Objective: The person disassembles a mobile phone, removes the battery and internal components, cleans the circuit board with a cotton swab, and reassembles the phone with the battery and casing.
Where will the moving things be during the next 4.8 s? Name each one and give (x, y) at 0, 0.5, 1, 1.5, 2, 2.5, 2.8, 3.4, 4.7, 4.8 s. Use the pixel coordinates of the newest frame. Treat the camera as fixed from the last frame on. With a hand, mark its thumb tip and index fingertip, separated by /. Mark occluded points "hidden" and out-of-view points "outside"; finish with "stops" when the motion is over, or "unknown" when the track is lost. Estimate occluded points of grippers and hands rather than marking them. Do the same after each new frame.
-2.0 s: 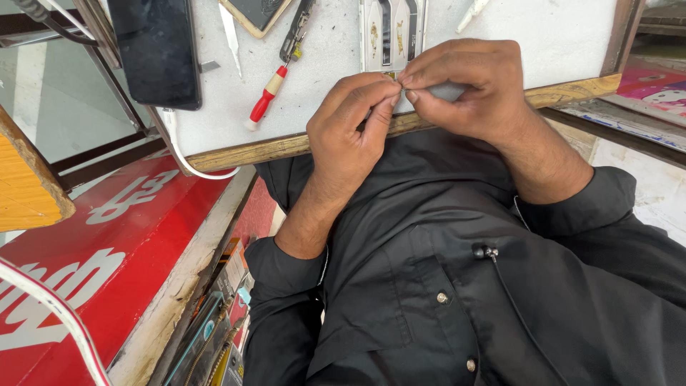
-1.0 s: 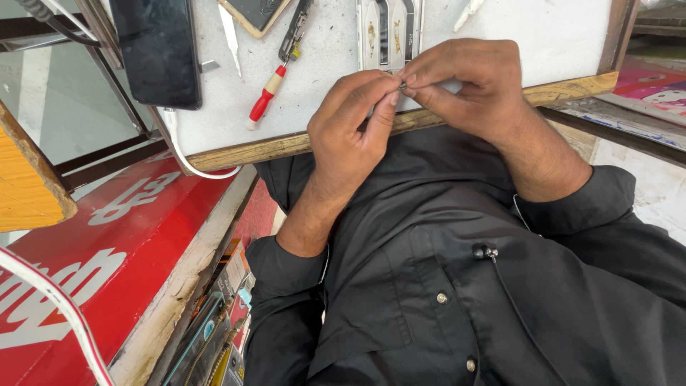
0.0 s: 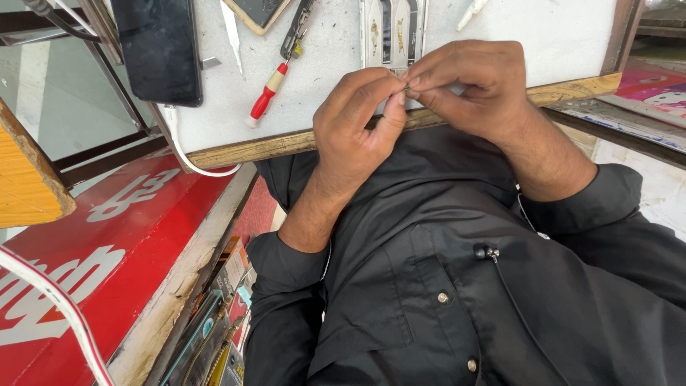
small green circuit board: hidden hidden hidden hidden hidden hidden hidden (335, 94) (426, 79) (443, 67)
tiny phone component: (406, 86) (405, 87) (405, 86) (407, 88) (409, 94) (408, 87) (419, 61) hidden hidden hidden
left hand: (399, 94)/(396, 81) (399, 93)/(398, 82) (402, 92)/(396, 83) (405, 96)/(399, 90) (408, 107)/(404, 95) (405, 96)/(398, 90) (362, 91)/(356, 83) (334, 112)/(314, 83) (408, 97)/(405, 83) (433, 82)/(423, 68)
right hand: (409, 90)/(417, 85) (408, 89)/(415, 81) (409, 89)/(416, 81) (410, 87)/(416, 81) (409, 91)/(417, 88) (408, 90)/(417, 80) (440, 69)/(434, 52) (419, 89)/(418, 67) (425, 93)/(421, 64) (435, 83)/(433, 56)

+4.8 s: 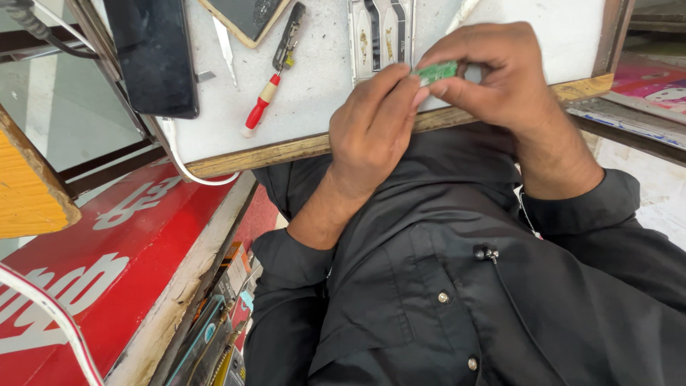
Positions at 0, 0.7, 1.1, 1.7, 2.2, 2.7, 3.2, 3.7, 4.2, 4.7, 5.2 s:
small green circuit board: (434, 73) outside (415, 40) (403, 60) (411, 58) (408, 60) (413, 61) (413, 65) (418, 59) (413, 54) (400, 56)
white toothbrush: (467, 6) outside (348, 111) (376, 77) (385, 84) (387, 72) (392, 75) (392, 79) (389, 83) outside (343, 38)
left hand: (424, 88)/(413, 75) (459, 0)/outside (352, 132)/(346, 102) (366, 112)/(363, 71) (374, 113)/(372, 74) (379, 109)/(375, 70) (381, 110)/(380, 70) (381, 112)/(379, 71) (379, 112)/(377, 73) outside unknown
right hand: (427, 88)/(425, 62) outside (421, 33)/(404, 12) (410, 52)/(397, 43) (418, 46)/(408, 37) (414, 48)/(402, 44) (419, 51)/(407, 42) (417, 51)/(408, 44) (425, 42)/(415, 33) (416, 48)/(403, 35) (407, 53)/(393, 37)

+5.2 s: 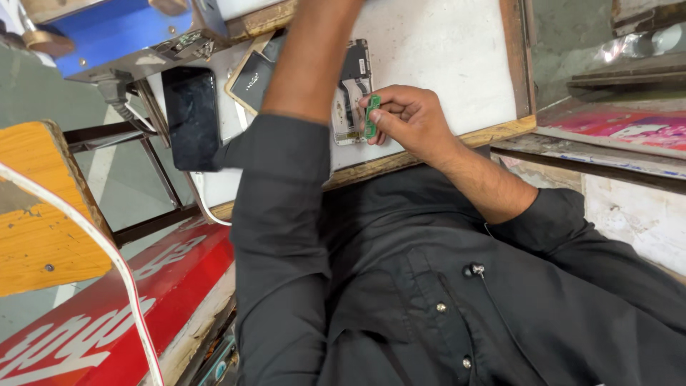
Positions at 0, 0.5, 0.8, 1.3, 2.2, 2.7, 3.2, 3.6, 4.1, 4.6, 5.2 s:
small green circuit board: (372, 117) (375, 113) (378, 120) (380, 119) (385, 112) (410, 112) (431, 116) (394, 148) (385, 156) (382, 157) (374, 162)
white toothbrush: (319, 105) (347, 123) (361, 133) (369, 119) (370, 124) (409, 66) (450, 78) stops
right hand: (376, 114)/(365, 105) (380, 110)/(371, 102) (382, 107)/(372, 100) (384, 108)/(376, 101) (389, 100)/(380, 95) (418, 105)/(406, 96) (440, 108)/(447, 110) (405, 140)/(411, 147) (397, 154)/(399, 154) (393, 154)/(395, 157) (387, 152)/(382, 158)

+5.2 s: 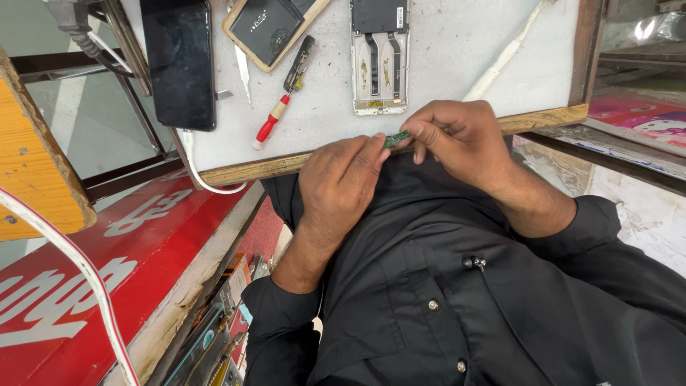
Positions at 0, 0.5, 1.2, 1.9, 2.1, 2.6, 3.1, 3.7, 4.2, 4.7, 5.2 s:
small green circuit board: (396, 139) (379, 119) (384, 110) stops
left hand: (389, 153)/(382, 136) (364, 132)/(359, 110) (374, 122)/(373, 104) (372, 124)/(374, 106) (371, 132)/(380, 106) (378, 134)/(388, 106) (378, 137)/(388, 109) (377, 137)/(387, 109) (376, 137)/(386, 108) (389, 132)/(391, 103) (387, 133)/(400, 105)
right hand: (412, 128)/(403, 134) (430, 87)/(429, 82) (427, 101)/(408, 94) (409, 114)/(405, 97) (414, 108)/(406, 94) (421, 105)/(407, 99) (415, 112)/(408, 106) (411, 116)/(407, 104) (439, 102)/(420, 90) (440, 104)/(416, 99) (438, 98)/(416, 87)

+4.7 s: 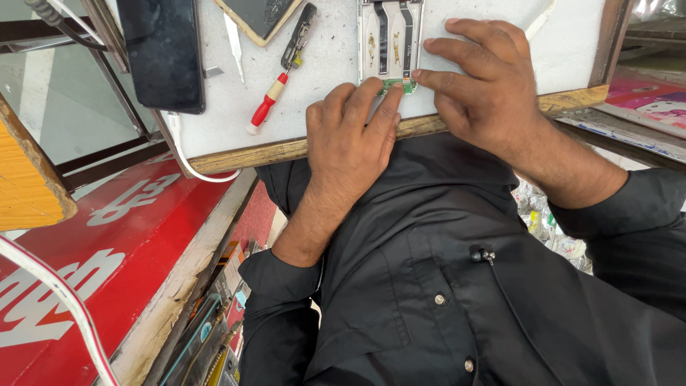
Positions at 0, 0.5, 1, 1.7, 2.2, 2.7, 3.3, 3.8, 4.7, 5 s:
small green circuit board: (388, 86) (390, 86) (389, 86) (386, 87) (388, 87) (397, 86) (402, 86) (403, 86) (403, 86) (393, 88)
left hand: (394, 115)/(398, 83) (392, 116)/(407, 85) (393, 119)/(411, 88) (391, 118)/(407, 83) (387, 114)/(409, 84) (385, 102)/(389, 75) (392, 95)/(390, 76) (396, 95)/(392, 75) (397, 91)/(392, 77) (410, 84)/(393, 79)
right hand: (449, 83)/(424, 78) (447, 78)/(425, 64) (445, 80)/(421, 77) (444, 81)/(424, 82) (445, 80)/(422, 82) (429, 86)/(424, 81) (429, 77)/(433, 66) (426, 77)/(434, 67) stops

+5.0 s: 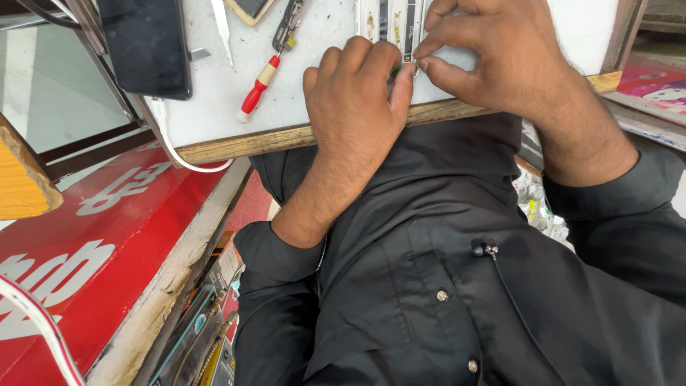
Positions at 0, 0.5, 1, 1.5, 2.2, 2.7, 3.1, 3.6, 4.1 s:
left hand: (411, 68)/(394, 63) (409, 73)/(394, 55) (409, 76)/(396, 55) (345, 142)/(337, 135) (340, 127)/(329, 116) (294, 128)/(290, 121) (286, 202)/(295, 185) (312, 132)/(315, 122) (317, 150)/(324, 139)
right hand: (433, 59)/(432, 55) (429, 60)/(426, 56) (429, 52)/(427, 47) (459, 18)/(443, 1) (432, 55)/(418, 51) (436, 40)/(434, 37) (450, 25)/(443, 23) (459, 18)/(453, 12) (462, 15)/(454, 11)

